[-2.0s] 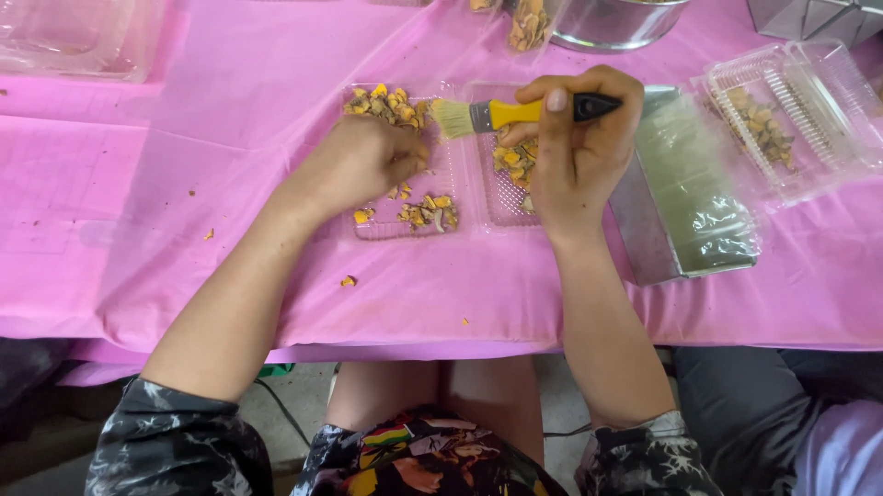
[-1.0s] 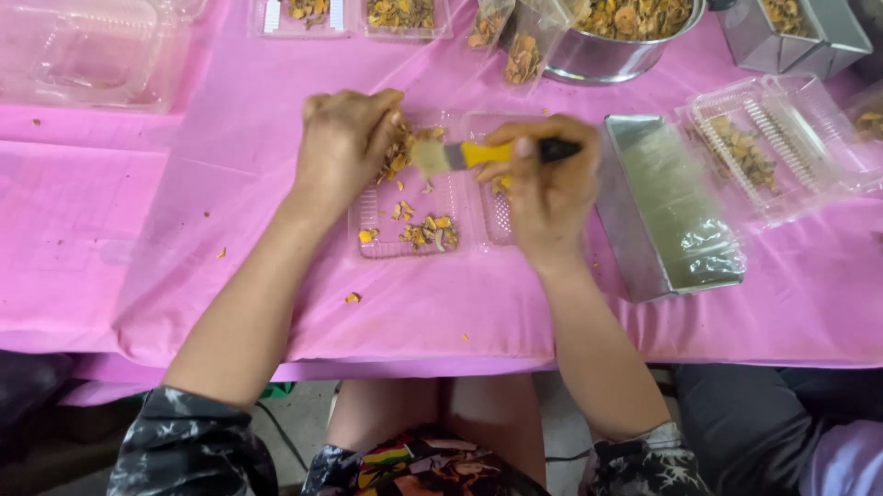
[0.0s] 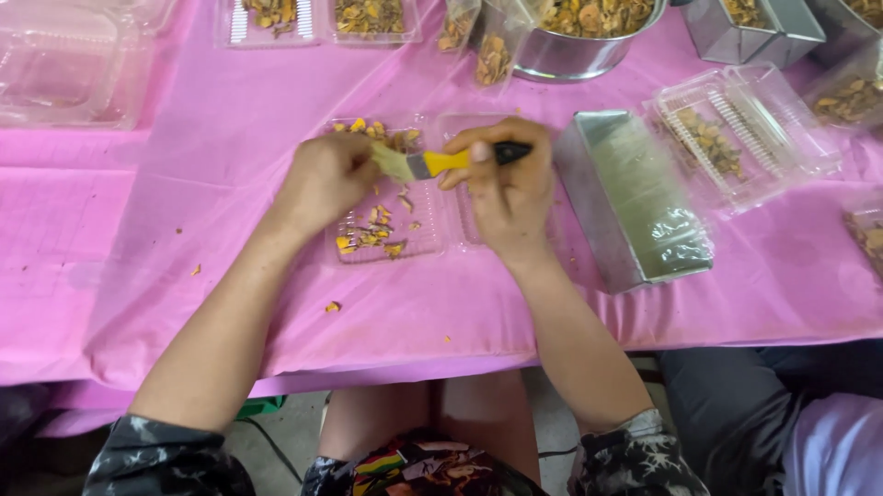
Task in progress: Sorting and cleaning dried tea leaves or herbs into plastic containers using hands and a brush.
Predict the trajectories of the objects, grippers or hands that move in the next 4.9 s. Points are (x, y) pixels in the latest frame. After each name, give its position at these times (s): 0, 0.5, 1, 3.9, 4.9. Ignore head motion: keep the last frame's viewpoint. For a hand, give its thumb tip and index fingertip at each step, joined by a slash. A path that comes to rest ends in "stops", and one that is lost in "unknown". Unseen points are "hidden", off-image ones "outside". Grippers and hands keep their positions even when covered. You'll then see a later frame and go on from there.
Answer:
yellow-handled brush: (451, 161) (438, 162) (411, 224) (412, 234) (412, 234)
open clear clamshell container of dried herbs: hidden hidden hidden (729, 398) (318, 52)
left hand: (380, 170)/(371, 175) (330, 123)/(331, 117) (329, 133)/(333, 117) (554, 370)/(541, 295) (200, 74)/(168, 74)
right hand: (490, 143)/(496, 133) (426, 179)/(431, 164) (428, 288)/(404, 260) unknown

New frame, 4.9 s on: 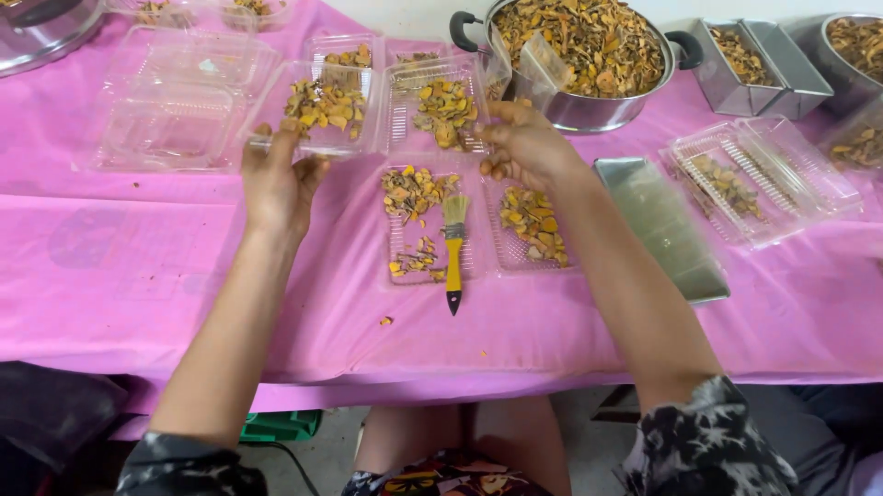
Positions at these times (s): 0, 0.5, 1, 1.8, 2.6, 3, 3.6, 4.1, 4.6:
open clear clamshell container of dried herbs: (382, 110) (377, 84) (383, 78) (375, 59) (381, 64) (377, 64) (381, 60) (387, 61) (383, 77)
left hand: (295, 127)/(268, 128) (314, 91)/(280, 110) (322, 108)/(299, 102) (332, 98)/(302, 81) (372, 124)/(354, 102) (374, 125)/(357, 103) (369, 123)/(353, 106) (360, 123)/(347, 109) (298, 114)/(289, 112)
right hand: (477, 131)/(483, 111) (461, 113)/(462, 107) (468, 101)/(474, 94) (452, 100)/(459, 87) (449, 105)/(468, 101) (413, 112)/(404, 104) (413, 103)/(412, 106) (428, 110)/(423, 113) (435, 117)/(433, 118)

